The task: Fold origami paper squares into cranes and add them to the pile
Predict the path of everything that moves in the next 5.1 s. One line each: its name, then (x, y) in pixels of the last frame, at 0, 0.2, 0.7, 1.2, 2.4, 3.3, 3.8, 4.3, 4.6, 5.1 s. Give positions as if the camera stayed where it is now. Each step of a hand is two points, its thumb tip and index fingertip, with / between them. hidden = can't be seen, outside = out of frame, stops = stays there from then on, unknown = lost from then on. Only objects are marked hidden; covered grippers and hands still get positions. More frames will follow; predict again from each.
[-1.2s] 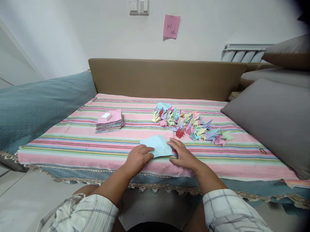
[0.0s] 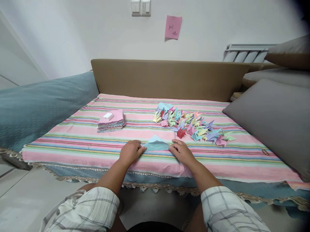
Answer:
light blue origami paper: (157, 144) (157, 144) (159, 143) (157, 144) (158, 152) (158, 148) (156, 148) (156, 148) stops
left hand: (145, 148)/(142, 151) (145, 147)/(141, 150) (160, 166)/(160, 150) (152, 163)/(153, 150) (141, 153)/(145, 148) (149, 142)/(144, 145) (151, 147)/(147, 144) (150, 147)/(147, 148) (148, 143)/(146, 144) (153, 153)/(152, 150)
right hand: (170, 147)/(169, 149) (170, 146)/(171, 149) (168, 147)/(168, 141) (170, 151)/(168, 151) (176, 154)/(169, 149) (174, 143)/(173, 137) (160, 154)/(157, 149) (159, 154)/(156, 147) stops

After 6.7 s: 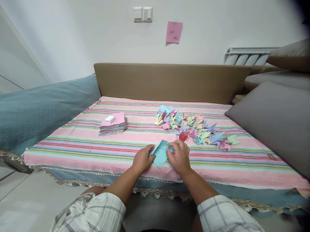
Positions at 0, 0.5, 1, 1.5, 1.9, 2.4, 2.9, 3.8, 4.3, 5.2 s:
left hand: (154, 156)/(155, 146) (154, 155)/(158, 147) (154, 155)/(155, 150) (154, 156)/(156, 146) (154, 161)/(159, 150) (155, 163)/(159, 154) (151, 159)/(153, 153) (154, 162)/(159, 149) (152, 150)/(150, 141) (154, 155)/(156, 153)
right hand: (169, 149)/(169, 145) (168, 150)/(166, 145) (165, 154)/(161, 149) (160, 167)/(161, 154) (164, 169)/(163, 150) (165, 157)/(161, 155) (165, 157)/(161, 156) (163, 155)/(157, 147) (165, 149)/(165, 147) (163, 156)/(161, 151)

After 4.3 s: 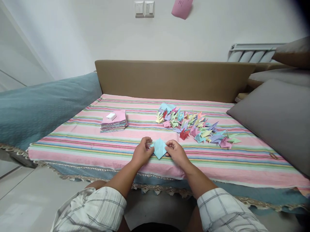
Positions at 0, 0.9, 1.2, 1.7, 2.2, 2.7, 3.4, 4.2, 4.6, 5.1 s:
left hand: (153, 148)/(151, 138) (155, 152)/(156, 151) (155, 154)/(156, 152) (153, 155)/(159, 151) (161, 168)/(160, 154) (160, 156)/(159, 149) (162, 156)/(163, 148) (164, 159)/(160, 150) (164, 159)/(160, 152) (160, 154)/(158, 155)
right hand: (165, 146)/(165, 145) (163, 153)/(161, 148) (162, 154)/(161, 150) (163, 154)/(161, 150) (164, 154)/(161, 150) (165, 153)/(163, 153) (167, 154)/(165, 153) (166, 149)/(166, 148) stops

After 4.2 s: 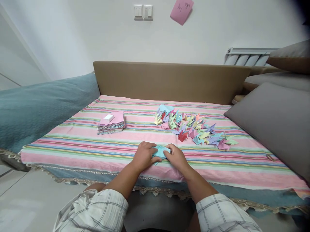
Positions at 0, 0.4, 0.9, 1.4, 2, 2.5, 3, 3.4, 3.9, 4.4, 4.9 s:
left hand: (162, 161)/(159, 152) (163, 161)/(158, 154) (158, 157)/(156, 157) (157, 157)/(152, 157) (157, 157)/(152, 156) (151, 156)/(148, 152) (156, 158)/(161, 154) (156, 159)/(162, 156) (157, 161)/(163, 158) stops
right hand: (165, 151)/(164, 150) (164, 150)/(165, 150) (165, 151)/(165, 150) (167, 151)/(164, 149) (164, 155)/(161, 150) (164, 155)/(161, 151) (166, 155)/(163, 150) (170, 153)/(166, 154) (170, 160)/(163, 154) (174, 164)/(170, 157) (158, 170)/(157, 152)

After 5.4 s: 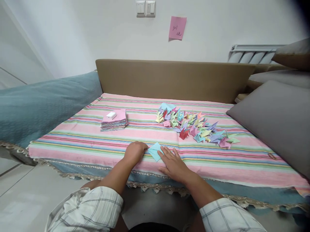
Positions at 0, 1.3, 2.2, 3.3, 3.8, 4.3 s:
left hand: (145, 149)/(147, 150) (154, 166)/(159, 150) (152, 158)/(154, 152) (154, 145)/(151, 144) (149, 143)/(148, 141) (144, 147)/(149, 146)
right hand: (159, 168)/(158, 152) (163, 168)/(159, 151) (162, 167)/(160, 151) (165, 149)/(165, 143) (161, 152)/(159, 149) (161, 153)/(159, 149)

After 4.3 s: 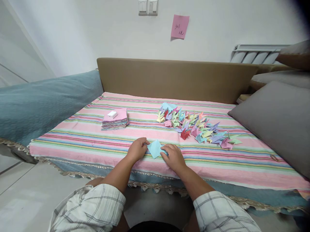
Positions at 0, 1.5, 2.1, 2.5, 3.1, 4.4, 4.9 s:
left hand: (145, 146)/(150, 145) (155, 152)/(157, 147) (155, 152)/(157, 148) (159, 161)/(158, 151) (157, 154)/(158, 152) (162, 157)/(161, 149) (160, 156)/(157, 150)

